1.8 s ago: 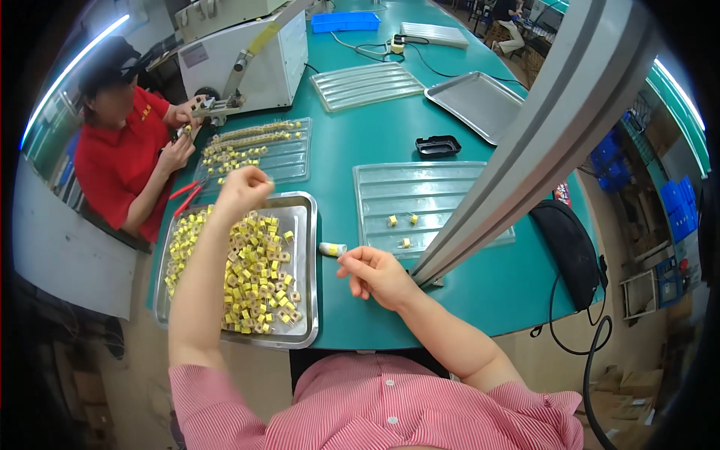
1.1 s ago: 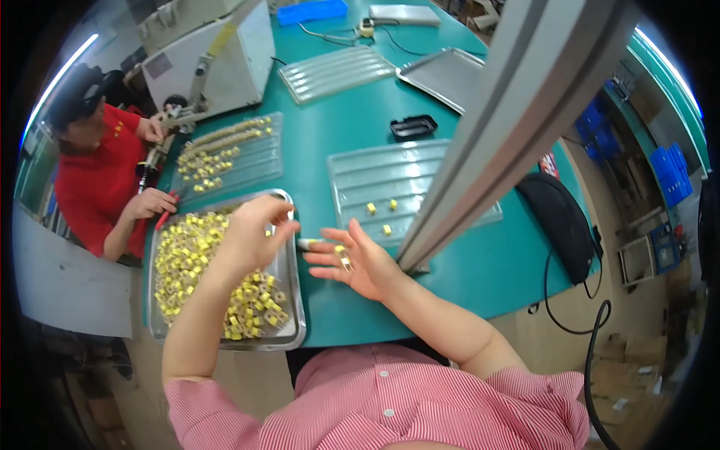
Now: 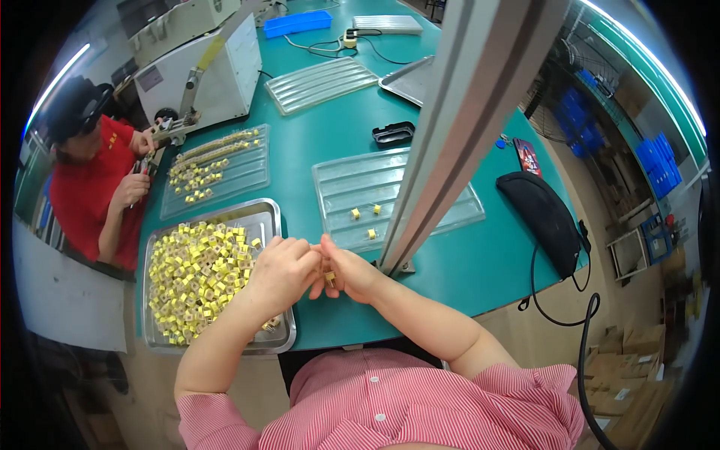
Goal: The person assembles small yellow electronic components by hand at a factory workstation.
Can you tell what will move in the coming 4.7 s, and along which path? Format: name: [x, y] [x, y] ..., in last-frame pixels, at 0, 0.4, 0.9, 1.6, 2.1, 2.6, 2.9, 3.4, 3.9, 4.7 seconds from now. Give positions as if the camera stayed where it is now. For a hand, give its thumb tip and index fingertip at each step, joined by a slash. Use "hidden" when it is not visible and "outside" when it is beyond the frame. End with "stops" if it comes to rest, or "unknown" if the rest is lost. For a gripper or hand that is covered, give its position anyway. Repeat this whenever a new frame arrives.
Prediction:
small yellow wired coil: [314, 261] [308, 253] [311, 256] [314, 258] [319, 271] [319, 275] [320, 280] [317, 275] [311, 273] [309, 289]
small yellow wired coil: [330, 277] [331, 270] [333, 272] hidden hidden hidden hidden [343, 267] [341, 271] [338, 278]
left hand: [314, 274]/[318, 264] [305, 262]/[306, 249] [305, 267]/[301, 255] [308, 269]/[303, 260] [310, 274]/[305, 271] [308, 278]/[309, 264] [308, 280]/[309, 268] [309, 280]/[310, 267] [305, 280]/[301, 268] [303, 290]/[302, 278]
right hand: [324, 237]/[298, 259] [318, 247]/[302, 256] [317, 253]/[305, 256] [320, 254]/[310, 253] [323, 270]/[319, 264] [322, 276]/[319, 265] [322, 280]/[320, 268] [320, 280]/[319, 266] [318, 275]/[314, 260] [315, 291]/[308, 267]

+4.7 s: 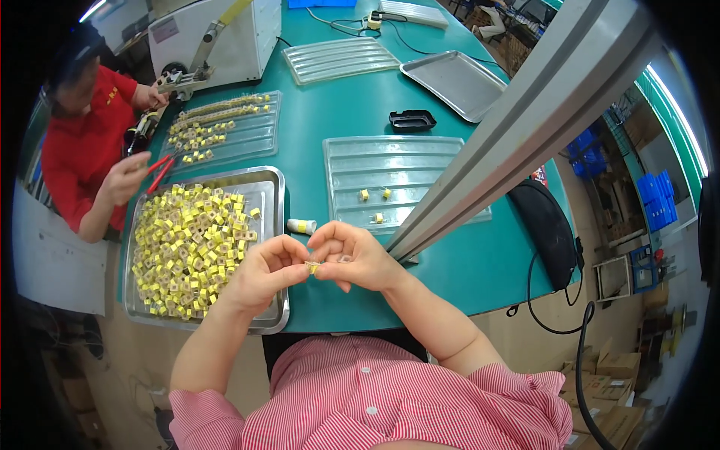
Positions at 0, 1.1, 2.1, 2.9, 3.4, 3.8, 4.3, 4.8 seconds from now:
small yellow wired coil: [313, 269] [315, 267] [317, 270] [326, 245] [323, 264] stops
left hand: [307, 269]/[307, 256] [311, 273]/[307, 260] [312, 281]/[305, 273] [314, 259]/[308, 251] [314, 264]/[311, 260] [309, 269]/[307, 264] stops
right hand: [319, 271]/[314, 245] [321, 272]/[318, 248] [324, 275]/[326, 258] [330, 254]/[322, 243] [329, 269]/[321, 258] [326, 270]/[320, 260] [327, 271]/[322, 263] [327, 276]/[322, 266]

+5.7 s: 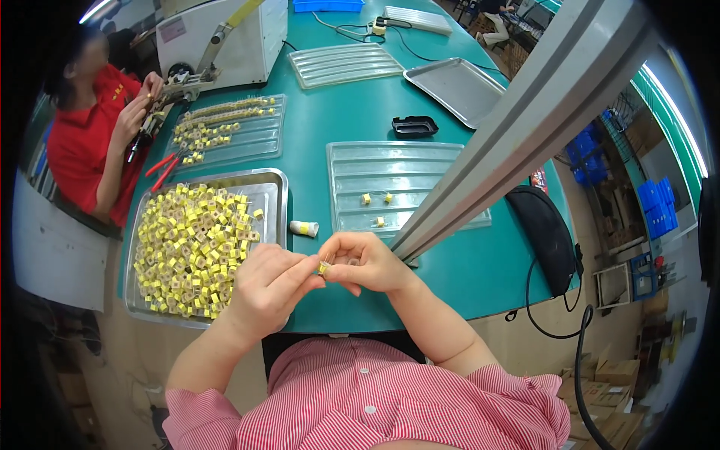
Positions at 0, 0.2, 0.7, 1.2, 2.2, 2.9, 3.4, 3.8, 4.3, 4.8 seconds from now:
small yellow wired coil: [323, 269] [319, 272] [316, 275] [317, 276] [315, 276] [305, 244] hidden hidden hidden hidden
small yellow wired coil: [353, 262] [350, 264] [348, 268] [348, 268] [347, 267] hidden hidden [337, 240] [336, 240] [314, 245]
left hand: [319, 283]/[316, 261] [314, 283]/[309, 267] [307, 280]/[307, 264] [313, 284]/[309, 268] [307, 284]/[316, 266] [297, 236]/[296, 231] [206, 148]/[204, 150] [220, 137]/[214, 129] [325, 250]/[329, 239] [301, 232]/[303, 225]
right hand: [326, 272]/[324, 266] [324, 278]/[319, 269] [320, 280]/[316, 273] [322, 286]/[319, 277] [320, 284]/[319, 278] [320, 249]/[316, 239] [327, 228]/[316, 232] [341, 212]/[318, 219] [355, 206]/[316, 211] [319, 243]/[309, 241]

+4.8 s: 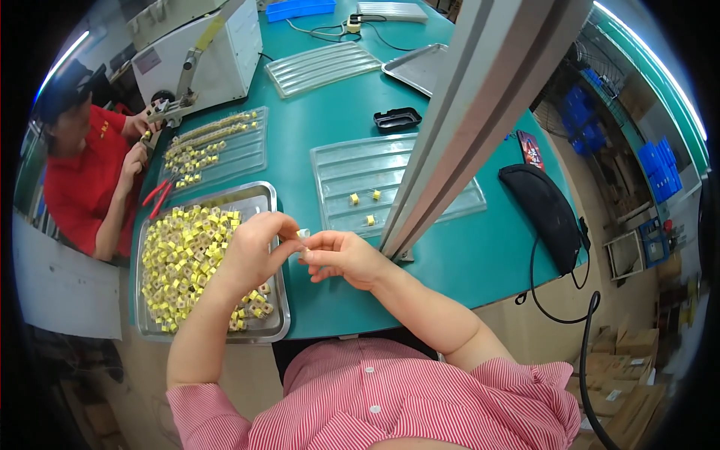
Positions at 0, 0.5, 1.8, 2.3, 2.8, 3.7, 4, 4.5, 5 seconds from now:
small yellow wired coil: [305, 252] [312, 246] [318, 250] [316, 251] [316, 248] [320, 246] [322, 249] [321, 250] [318, 246]
left hand: [290, 241]/[291, 234] [310, 260]/[303, 237] [313, 262]/[309, 235] [309, 262]/[305, 239] [308, 258]/[300, 240] [313, 256]/[306, 238] [315, 258]/[309, 237] [313, 254]/[310, 238] [321, 259]/[308, 238]
right hand: [309, 250]/[301, 248] [322, 238]/[308, 240] [323, 244]/[310, 242] [323, 244]/[312, 242] [324, 243]/[311, 240] [328, 239]/[313, 237] [326, 244]/[316, 241] [326, 245]/[318, 242] [326, 238]/[315, 235]

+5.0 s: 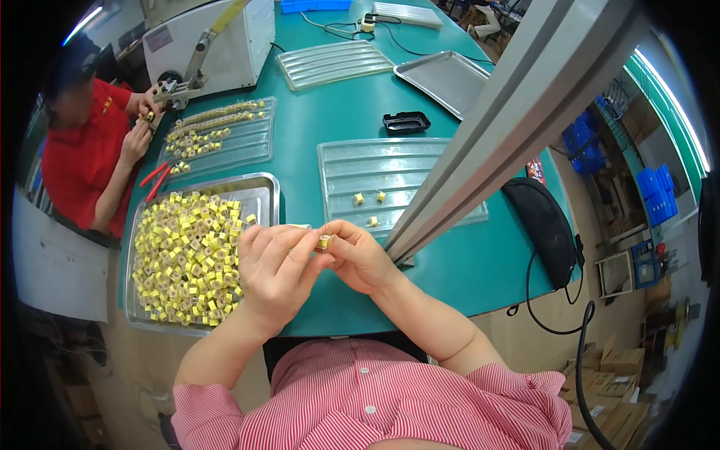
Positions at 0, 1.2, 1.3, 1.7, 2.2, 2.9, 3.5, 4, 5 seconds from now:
left hand: [325, 257]/[316, 234] [312, 258]/[311, 238] [312, 258]/[312, 238] [314, 258]/[314, 239] [314, 256]/[309, 234] [316, 255]/[307, 236] [313, 257]/[307, 234] [311, 256]/[308, 237] [306, 252]/[306, 238]
right hand: [331, 236]/[320, 232] [328, 248]/[318, 244] [326, 247]/[316, 244] [328, 245]/[316, 241] [329, 244]/[318, 240] [326, 241]/[317, 238] [321, 247]/[313, 242] [321, 250]/[315, 242] [321, 239]/[313, 234]

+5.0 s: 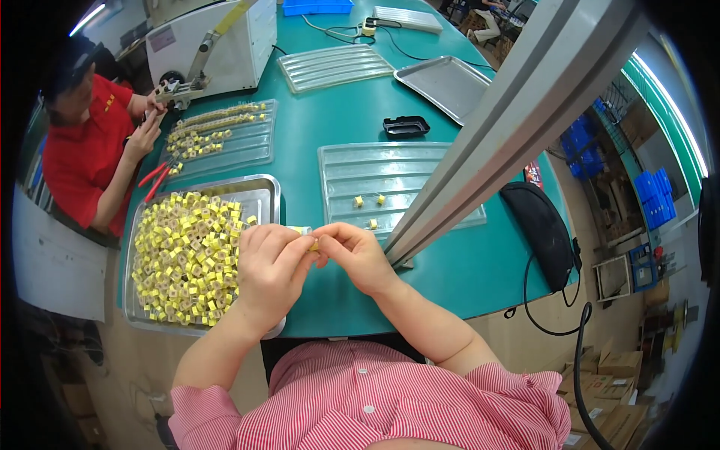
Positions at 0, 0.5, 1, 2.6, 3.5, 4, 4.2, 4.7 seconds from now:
small yellow wired coil: [315, 245] [322, 246] [324, 253] [324, 259] [320, 251] [318, 257] stops
left hand: [307, 253]/[307, 239] [312, 255]/[309, 240] [318, 260]/[311, 248] [313, 260]/[316, 248] [312, 264]/[312, 250] [309, 267]/[303, 256] [313, 268]/[309, 255] [314, 266]/[314, 254]
right hand: [321, 241]/[314, 236] [325, 241]/[307, 241] [327, 246]/[320, 253] [322, 264]/[319, 258] [321, 250]/[318, 253] [318, 259]/[315, 262] stops

